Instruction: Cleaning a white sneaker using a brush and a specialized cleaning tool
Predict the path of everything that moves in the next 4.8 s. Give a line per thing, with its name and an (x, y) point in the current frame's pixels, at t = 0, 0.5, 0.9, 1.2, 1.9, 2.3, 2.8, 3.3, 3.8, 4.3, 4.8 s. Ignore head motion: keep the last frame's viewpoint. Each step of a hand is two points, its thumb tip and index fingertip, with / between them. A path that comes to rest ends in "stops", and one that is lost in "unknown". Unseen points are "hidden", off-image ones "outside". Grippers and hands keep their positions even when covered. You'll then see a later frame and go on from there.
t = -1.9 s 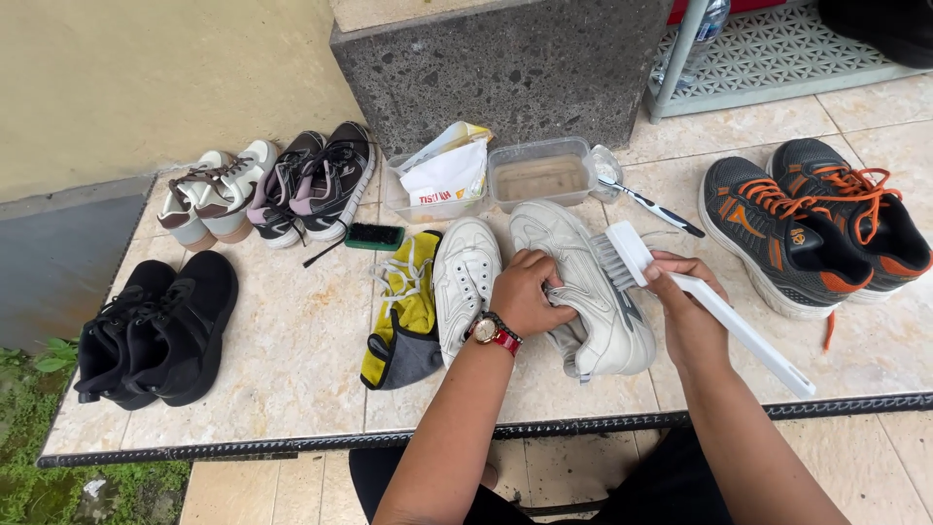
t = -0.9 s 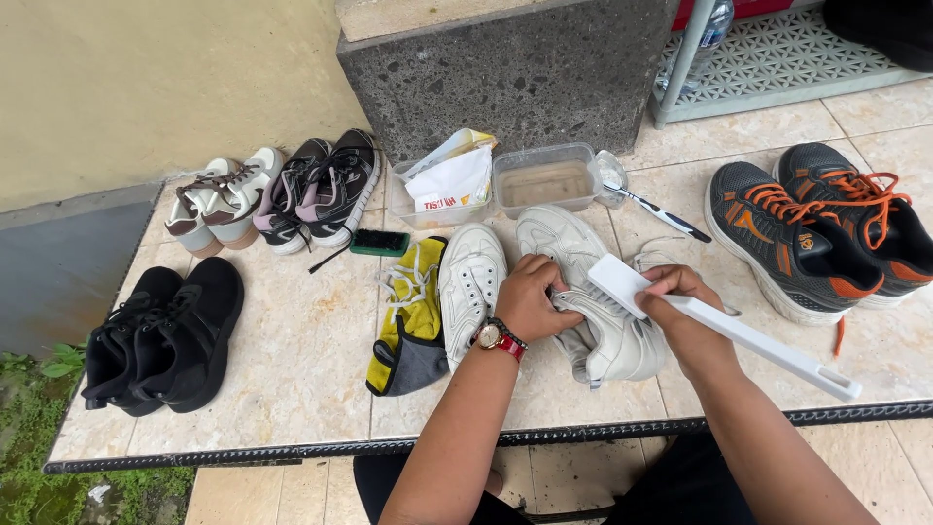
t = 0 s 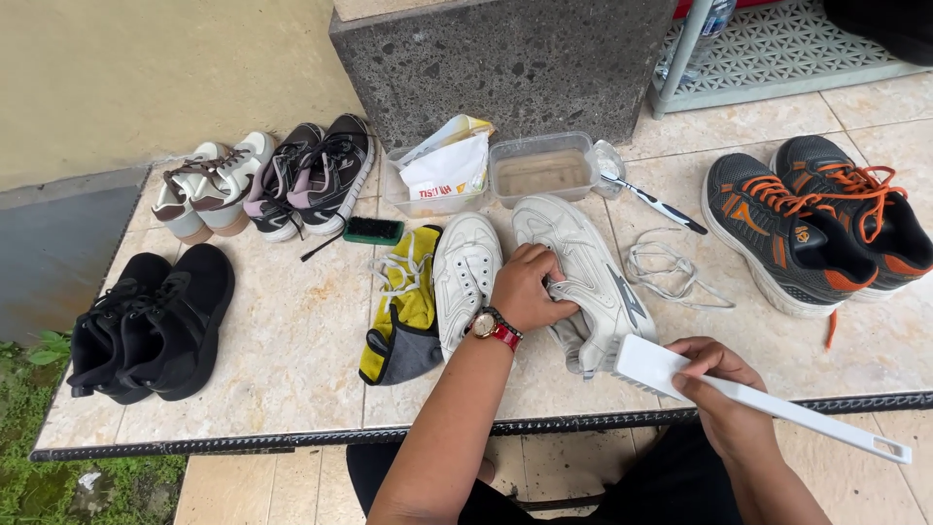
white long-handled brush: (758, 400) (745, 386) (722, 374) (721, 350) (735, 368) (727, 378) (734, 365) (715, 369) (709, 375) (742, 329) (658, 183)
left hand: (570, 302)/(554, 282) (569, 302)/(554, 282) (572, 297)/(552, 281) (571, 297)/(552, 281) (574, 298)/(554, 281) (569, 301)/(554, 280) (568, 301)/(553, 281) (572, 299)/(553, 282) (573, 297)/(557, 278) (566, 282)/(574, 267) (570, 277)/(576, 259)
right hand: (676, 378)/(688, 379) (660, 373)/(676, 372) (640, 379)/(651, 371) (643, 353)/(658, 344) (647, 368)/(663, 360) (645, 372)/(659, 373) (658, 358)/(675, 355) (644, 364)/(661, 355) (635, 363)/(654, 355) (688, 311)/(697, 303) (598, 176)/(612, 170)

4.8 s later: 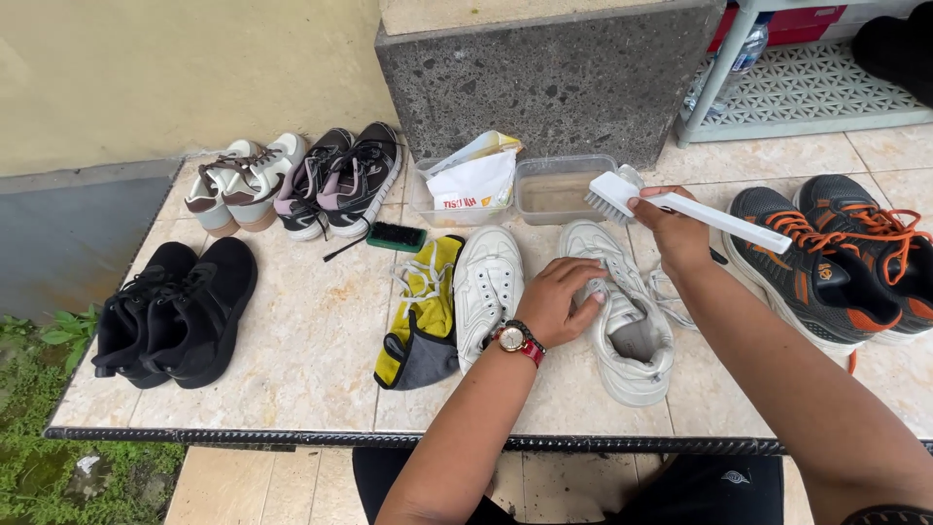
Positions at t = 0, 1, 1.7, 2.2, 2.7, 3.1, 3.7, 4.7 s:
white long-handled brush: (688, 209) (653, 168) (660, 216) (648, 218) (622, 221) (638, 213) (703, 277) (738, 333)
white sneaker with grey logo: (618, 311) (613, 314) (611, 311) (616, 314) (616, 314) (616, 314) (618, 316) (664, 298)
left hand: (597, 294)/(604, 277) (577, 284)/(563, 275) (582, 288)/(561, 289) (531, 261)/(531, 260) (530, 257)/(533, 254) (534, 257)/(539, 255) (585, 310)/(616, 283) (618, 295)/(607, 292)
right hand: (629, 197)/(643, 193) (608, 176)/(622, 168) (603, 229)/(613, 221) (597, 253)/(597, 247) (592, 268)/(594, 266) (599, 265)/(599, 260) (655, 329)/(649, 329) (653, 330)/(665, 330)

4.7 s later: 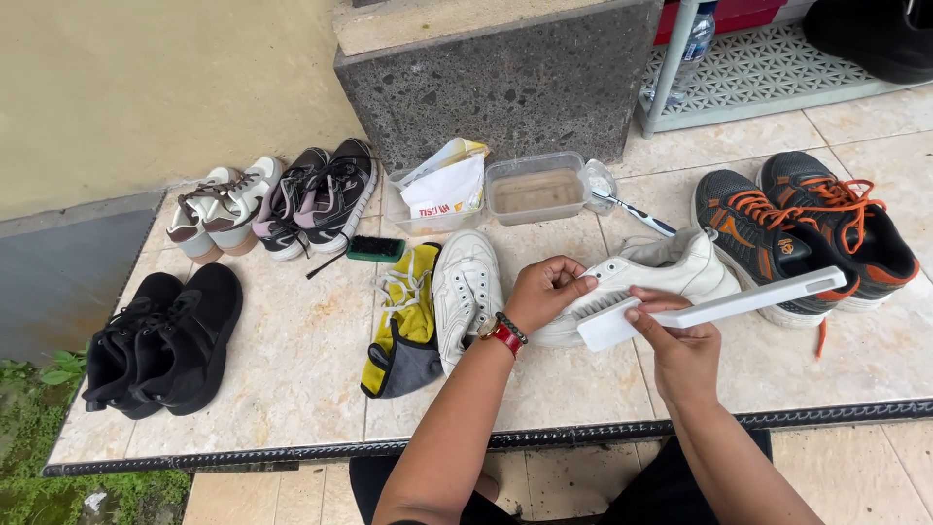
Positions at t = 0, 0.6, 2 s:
white long-handled brush: (709, 309) (705, 301) (790, 304)
white sneaker with grey logo: (639, 283) (622, 290) (616, 284)
left hand: (596, 284)/(586, 282) (587, 282)/(586, 286) (576, 274)/(574, 282)
right hand: (630, 314)/(640, 313) (621, 309)/(636, 303) (724, 288)/(742, 286)

